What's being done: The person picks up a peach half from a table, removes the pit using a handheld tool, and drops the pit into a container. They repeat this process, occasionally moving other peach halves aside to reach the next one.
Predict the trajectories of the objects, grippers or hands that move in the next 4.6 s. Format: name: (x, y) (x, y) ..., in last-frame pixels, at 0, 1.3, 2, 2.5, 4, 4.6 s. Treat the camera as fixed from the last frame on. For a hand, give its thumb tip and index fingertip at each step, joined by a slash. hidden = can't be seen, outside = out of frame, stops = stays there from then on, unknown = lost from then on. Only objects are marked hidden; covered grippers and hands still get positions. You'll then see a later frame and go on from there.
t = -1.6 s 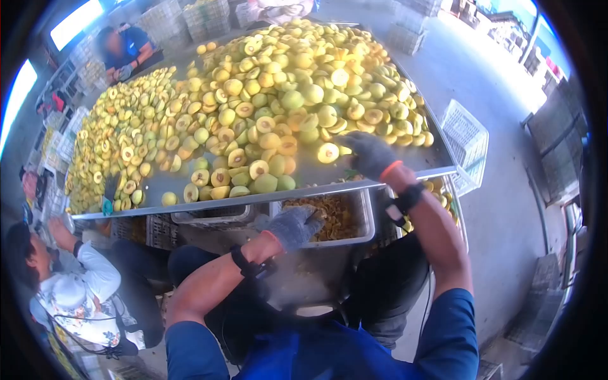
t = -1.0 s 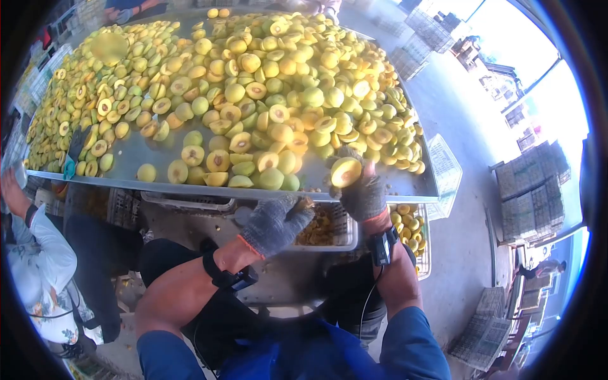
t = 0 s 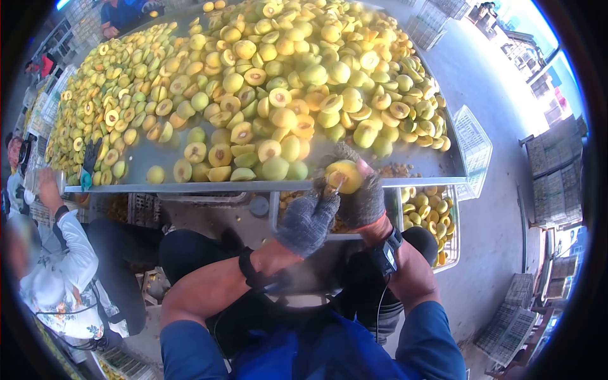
small pitting knife: (333, 190) (334, 195) (332, 199) (313, 210) (347, 202) (352, 205)
yellow peach half: (343, 177) (351, 182) (353, 193) (412, 194) hidden hidden
yellow-green peach half: (365, 135) (365, 135) (365, 135) (365, 135) (355, 191) (359, 196)
left hand: (336, 200)/(333, 203) (338, 200)/(337, 201) (326, 222)/(335, 213) (311, 219)/(304, 215) (352, 210)/(346, 204) (354, 215)/(344, 217)
right hand: (355, 164)/(334, 165) (349, 192)/(350, 157) (343, 207)/(344, 177) (408, 194)/(410, 185) (364, 175)/(350, 176) (356, 189)/(355, 184)

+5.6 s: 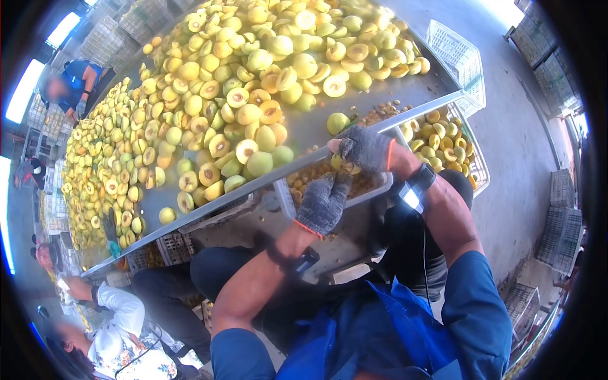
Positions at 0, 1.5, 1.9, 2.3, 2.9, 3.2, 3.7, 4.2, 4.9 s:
small pitting knife: (340, 173) hidden (322, 190) (328, 182) (324, 183) (314, 176) (319, 162) (325, 154) (338, 155)
yellow-green peach half: (344, 162) (326, 164) (321, 177) (343, 160) hidden hidden hidden hidden hidden
green-skinned peach half: (338, 123) (338, 123) (338, 123) (338, 123) (338, 123) (328, 118) (341, 135) (333, 143) (346, 147)
left hand: (345, 180)/(341, 184) (324, 185)/(331, 175) (327, 182)/(332, 167) (318, 194)/(323, 185) (318, 187)/(310, 184) (314, 182)/(308, 176) (317, 168)/(318, 164) (327, 162)/(324, 160) (338, 165)/(338, 164)
right hand: (331, 144)/(338, 156) (334, 174)/(322, 148) (337, 177)/(320, 153) (355, 165)/(343, 137) (381, 122)/(372, 106) (329, 122)/(318, 107) (336, 133)/(329, 131) (340, 126)/(322, 139) (344, 153)/(335, 134)

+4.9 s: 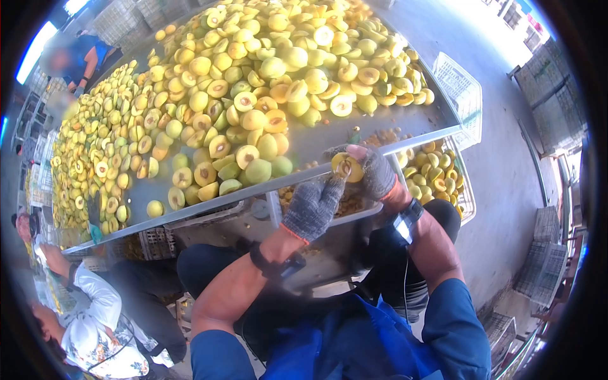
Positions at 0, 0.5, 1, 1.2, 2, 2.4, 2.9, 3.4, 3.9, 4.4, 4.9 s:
small pitting knife: (341, 174) (348, 191) (332, 182) (335, 189) (331, 192) (337, 194) (334, 185) (335, 192) hidden hidden hidden
green-skinned peach half: (347, 167) (352, 183) (340, 172) (342, 182) (335, 184) (334, 179) (336, 175) (336, 167) (338, 165) (328, 172) (329, 168)
left hand: (340, 184)/(339, 183) (346, 199)/(339, 208) (335, 178)/(335, 193) (337, 199)/(331, 209) (339, 201)/(331, 210) (338, 190)/(336, 209) (338, 193)/(332, 193) (334, 184)/(337, 199) (346, 179)/(346, 184) (333, 182)/(330, 176) (332, 180)/(329, 175)
right hand: (346, 173)/(339, 153) (351, 184)/(339, 167) (348, 153)/(333, 165) (341, 165)/(334, 173) (334, 170)/(332, 173) (340, 160)/(336, 175) (343, 154)/(333, 167) (343, 151)/(329, 159) (345, 154)/(334, 151) (329, 174)/(328, 152) (335, 168)/(328, 148)

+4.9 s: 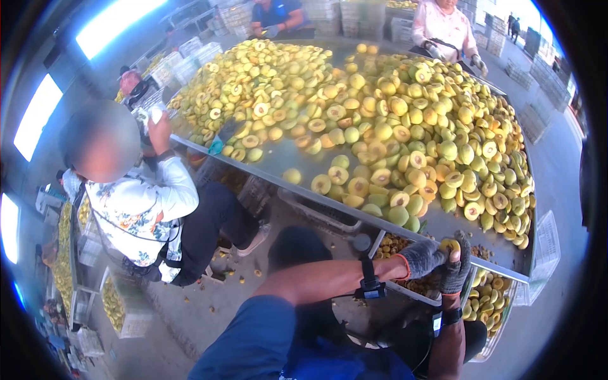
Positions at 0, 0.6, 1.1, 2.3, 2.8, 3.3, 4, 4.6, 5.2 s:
small pitting knife: hidden (438, 250) hidden (415, 275) (418, 270) (435, 242) (441, 245) (442, 249) (443, 250)
yellow peach half: (472, 210) (472, 210) (472, 210) (472, 210) (468, 222) (462, 237) (453, 240) (447, 244) (445, 245)
left hand: (444, 256)/(442, 253) (447, 258)/(438, 257) (452, 260)/(444, 257) (406, 277)/(404, 274) (411, 272)/(409, 267) (431, 251)/(427, 248) (441, 248)/(433, 256) (440, 251)/(435, 253) (441, 257)/(436, 256)
right hand: (456, 249)/(456, 234) (451, 251)/(459, 233) (452, 255)/(455, 238) (500, 288)/(502, 278) (468, 210)/(475, 200) (458, 240)/(457, 225) (466, 235)/(449, 229) (466, 225)/(448, 226) (448, 239)/(443, 234)

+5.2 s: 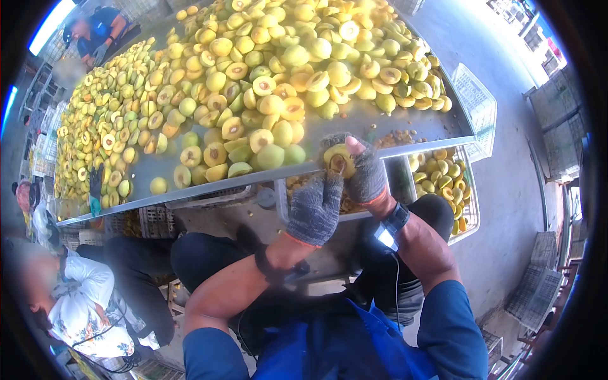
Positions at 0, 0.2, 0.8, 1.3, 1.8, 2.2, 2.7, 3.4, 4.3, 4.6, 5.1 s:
small pitting knife: (336, 170) (339, 174) (333, 192) (318, 181) (329, 168) (329, 169) (324, 187) (328, 198) (299, 189) (324, 181) (341, 188)
orange-yellow peach half: (293, 108) (293, 108) (293, 108) (293, 108) (293, 108) (293, 108) (293, 108) (293, 108) (316, 117) (339, 172) (347, 176)
left hand: (339, 180)/(334, 180) (340, 181)/(338, 189) (332, 192)/(333, 200) (317, 174)/(319, 181) (330, 180)/(328, 182) (325, 176)/(324, 179) (324, 191)/(326, 194) (328, 204)/(317, 204) (297, 200)/(294, 194) (324, 198)/(317, 193) (345, 198)/(337, 196)
right hand: (335, 154)/(326, 152) (335, 157)/(328, 153) (339, 166)/(333, 155) (347, 161)/(337, 132) (340, 168)/(336, 136) (337, 167)/(333, 138) (348, 173)/(339, 145) (445, 162)/(446, 145) (312, 120)/(311, 103) (339, 175)/(329, 149) (367, 153)/(340, 161)

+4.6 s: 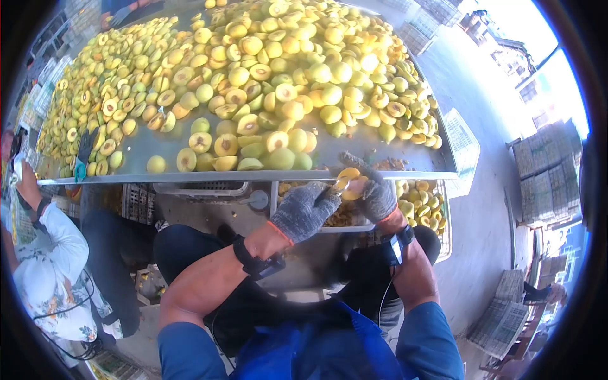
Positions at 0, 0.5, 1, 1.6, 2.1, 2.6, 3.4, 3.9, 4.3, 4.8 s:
small pitting knife: (338, 187) (350, 196) (351, 199) (350, 202) (350, 204) (348, 206) (336, 199) (340, 197) (346, 199) (348, 200)
orange-yellow peach half: (350, 182) (355, 187) (358, 189) (360, 191) (358, 197) (353, 195) stops
left hand: (337, 202)/(329, 197) (353, 205)/(345, 202) (352, 208)/(351, 201) (350, 213)/(350, 207) (352, 214)/(351, 214) (351, 219)/(351, 224) (337, 210)/(336, 212) (334, 208)/(334, 205) (349, 203)/(346, 208) (358, 202)/(351, 201)
right hand: (353, 183)/(345, 161) (378, 169)/(351, 173) (377, 172)/(354, 175) (373, 170)/(354, 179) (360, 174)/(349, 185) (352, 183)/(348, 183) (358, 187)/(344, 179) (350, 200)/(345, 174) (350, 200)/(345, 176) (351, 197)/(349, 181)

